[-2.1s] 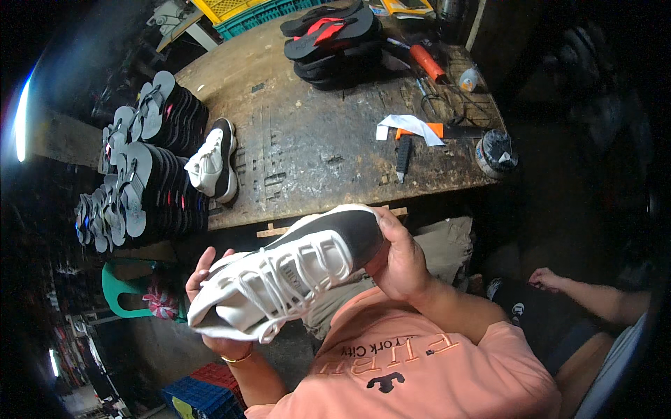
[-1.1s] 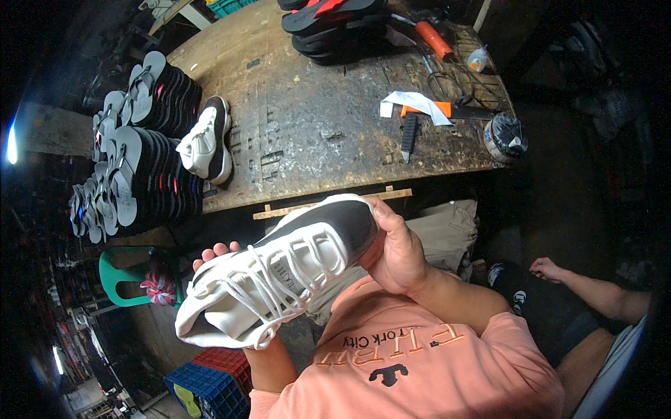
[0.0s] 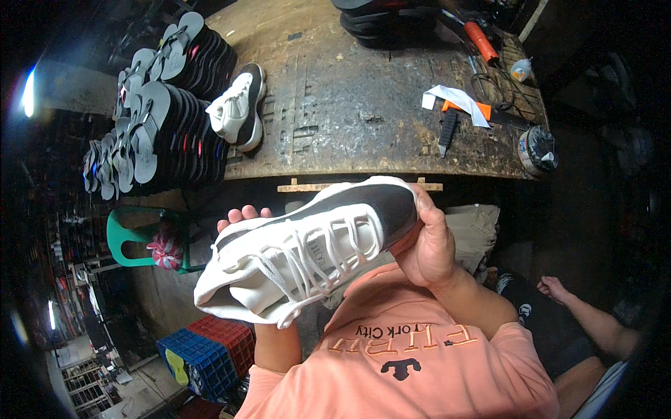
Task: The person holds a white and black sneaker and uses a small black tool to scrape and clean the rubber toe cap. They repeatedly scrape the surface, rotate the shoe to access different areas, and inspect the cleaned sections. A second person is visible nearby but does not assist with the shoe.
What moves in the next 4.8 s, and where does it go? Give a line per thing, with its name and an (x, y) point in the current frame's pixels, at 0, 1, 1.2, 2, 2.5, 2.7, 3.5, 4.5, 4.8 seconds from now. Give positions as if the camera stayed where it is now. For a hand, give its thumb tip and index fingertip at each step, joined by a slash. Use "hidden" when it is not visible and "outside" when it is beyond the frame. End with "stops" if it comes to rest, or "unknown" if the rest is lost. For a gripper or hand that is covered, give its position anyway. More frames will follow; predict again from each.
white and black sneaker: (304, 250) (353, 177) (344, 190) (316, 223) (314, 224) (314, 223) (314, 218) (357, 198) (356, 195)
left hand: (218, 262)/(220, 223) (273, 183)/(282, 157) (264, 193)/(278, 168) (304, 213)/(278, 185) (293, 211)/(273, 186) (294, 212)/(274, 187) (292, 205)/(265, 175) (350, 168)/(326, 132) (345, 169)/(321, 133)
right hand: (422, 197)/(390, 183) (435, 183)/(407, 173) (441, 183)/(410, 171) (430, 200)/(405, 187) (421, 196)/(397, 186) (421, 196)/(397, 187) (403, 192)/(381, 183) (416, 186)/(383, 176) (417, 184)/(383, 173)

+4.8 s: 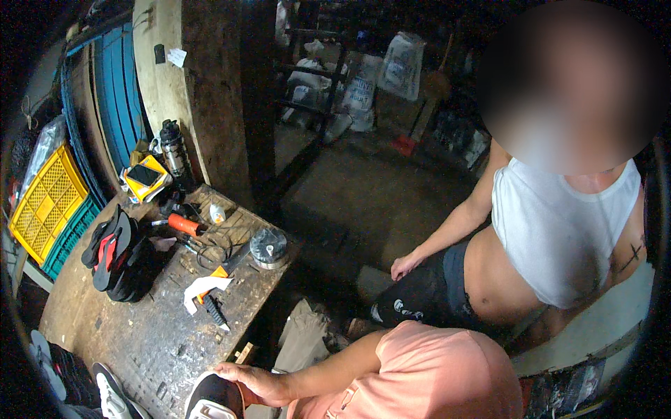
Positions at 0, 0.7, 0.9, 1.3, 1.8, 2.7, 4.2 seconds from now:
white and black sneaker: (212, 403) outside outside outside outside stops
left hand: (193, 395)/(164, 386) outside outside outside outside outside outside
right hand: (219, 370)/(203, 382) (233, 371)/(218, 381) (233, 372)/(220, 384) (235, 382)/(229, 389) (233, 385)/(227, 394) (235, 392)/(232, 399) (233, 385)/(229, 393)

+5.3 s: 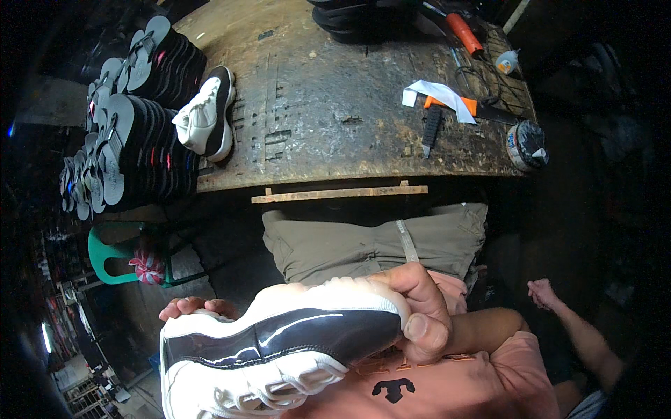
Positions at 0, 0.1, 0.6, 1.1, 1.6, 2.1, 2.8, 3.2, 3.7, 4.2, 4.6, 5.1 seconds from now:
white and black sneaker: (275, 351) (277, 354) (269, 327) (290, 337) (312, 305) (280, 310) (317, 302) (323, 294) (298, 318) (299, 300) (297, 300) (290, 286)
left hand: (180, 360)/(161, 325) (172, 354)/(160, 326) (177, 328)/(173, 299) (199, 342)/(190, 300) (222, 297)/(225, 275) (207, 308)/(203, 291) (223, 301)/(223, 280) (238, 304)/(242, 281) (231, 338)/(228, 305) (223, 317)/(227, 277) (222, 318)/(228, 280) (216, 309)/(230, 275)
right hand: (410, 326)/(360, 285) (411, 336)/(361, 291) (377, 284)/(342, 266) (415, 298)/(381, 279) (449, 255)/(411, 237) (405, 261)/(369, 247) (451, 245)/(414, 235) (439, 242)/(409, 238) (401, 248)/(376, 244) (394, 244)/(373, 245) (385, 244)/(367, 247) (381, 234)/(362, 231)

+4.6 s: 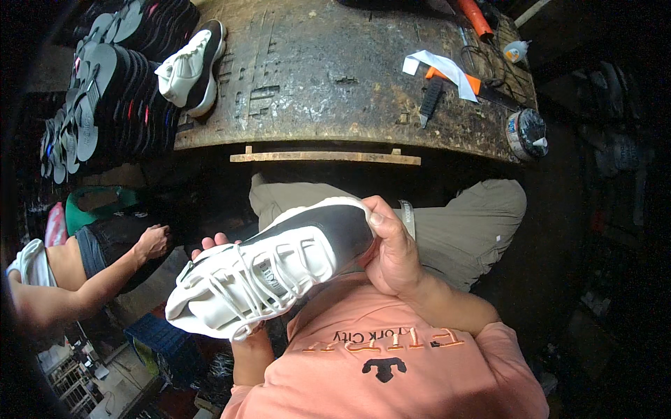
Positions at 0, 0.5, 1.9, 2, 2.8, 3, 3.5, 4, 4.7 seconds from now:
white and black sneaker: (269, 269) (262, 253) (278, 228) (281, 222) (319, 202) (318, 206) (314, 213) (304, 227) (285, 252)
left hand: (189, 287)/(197, 245) (182, 277)/(198, 239) (181, 248)/(210, 204) (182, 239)/(213, 196) (233, 208)/(257, 178) (229, 211)/(259, 177) (227, 217)/(258, 182) (220, 223)/(237, 198) (218, 253)/(225, 233)
right hand: (373, 212)/(351, 214) (368, 201)/(347, 196) (398, 195)/(363, 172) (404, 192)/(370, 167) (432, 175)/(396, 156) (431, 183)/(393, 170) (426, 190)/(388, 177) (424, 196)/(383, 175) (397, 205)/(358, 187)

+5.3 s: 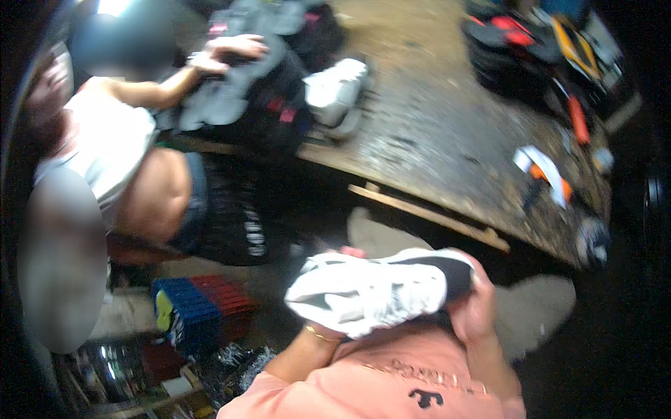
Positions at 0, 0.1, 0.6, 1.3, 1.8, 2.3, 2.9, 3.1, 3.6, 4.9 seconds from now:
white and black sneaker: (375, 290) (374, 291) (378, 292) (370, 281) (372, 276) (367, 278) (362, 278) (364, 267) (377, 248) (363, 262)
left hand: (317, 273)/(340, 253) (310, 278)/(338, 253) (296, 289)/(327, 257) (319, 275)/(342, 249) (310, 265)/(342, 248) (320, 263)/(348, 249) (333, 267)/(345, 249) (320, 244)/(346, 224) (345, 215)/(369, 198) (314, 242)/(347, 220)
right hand: (474, 273)/(452, 252) (470, 273)/(449, 254) (469, 272)/(441, 257) (454, 276)/(433, 258) (451, 277)/(434, 259) (441, 284)/(429, 261) (435, 287)/(425, 263) (435, 289)/(428, 260) (421, 295)/(432, 269) (429, 291)/(428, 268)

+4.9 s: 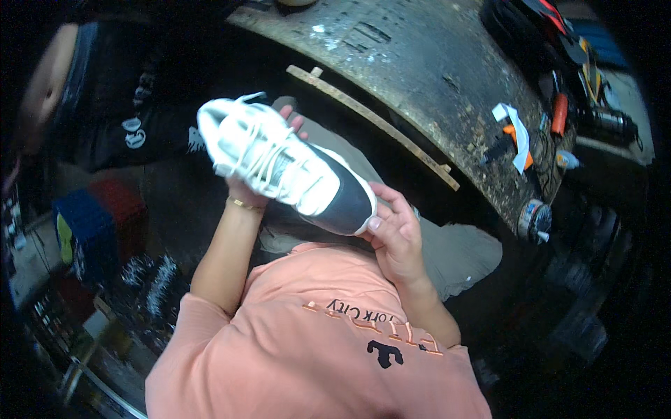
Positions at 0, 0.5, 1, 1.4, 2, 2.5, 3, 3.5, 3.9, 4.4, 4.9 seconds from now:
white and black sneaker: (285, 166) (264, 202) (266, 214) (262, 211) (256, 207) (263, 205) (257, 212) (273, 199) (294, 192) (316, 220) (318, 218)
left hand: (222, 132)/(270, 107) (183, 179)/(228, 138) (179, 189)/(220, 137) (179, 178)/(211, 139) (172, 172)/(220, 133) (179, 159)/(236, 134) (174, 173)/(231, 134) (185, 165)/(236, 112) (190, 166)/(223, 112) (220, 183)/(258, 162) (225, 195)/(260, 181)
right hand: (373, 219)/(369, 187) (361, 226)/(345, 198) (363, 231)/(348, 200) (362, 233)/(347, 204) (357, 236)/(341, 211) (359, 239)/(345, 222) (355, 246)/(345, 230) (376, 212)/(348, 202) (401, 192)/(381, 173) (412, 184)/(403, 176) (417, 181)/(404, 175)

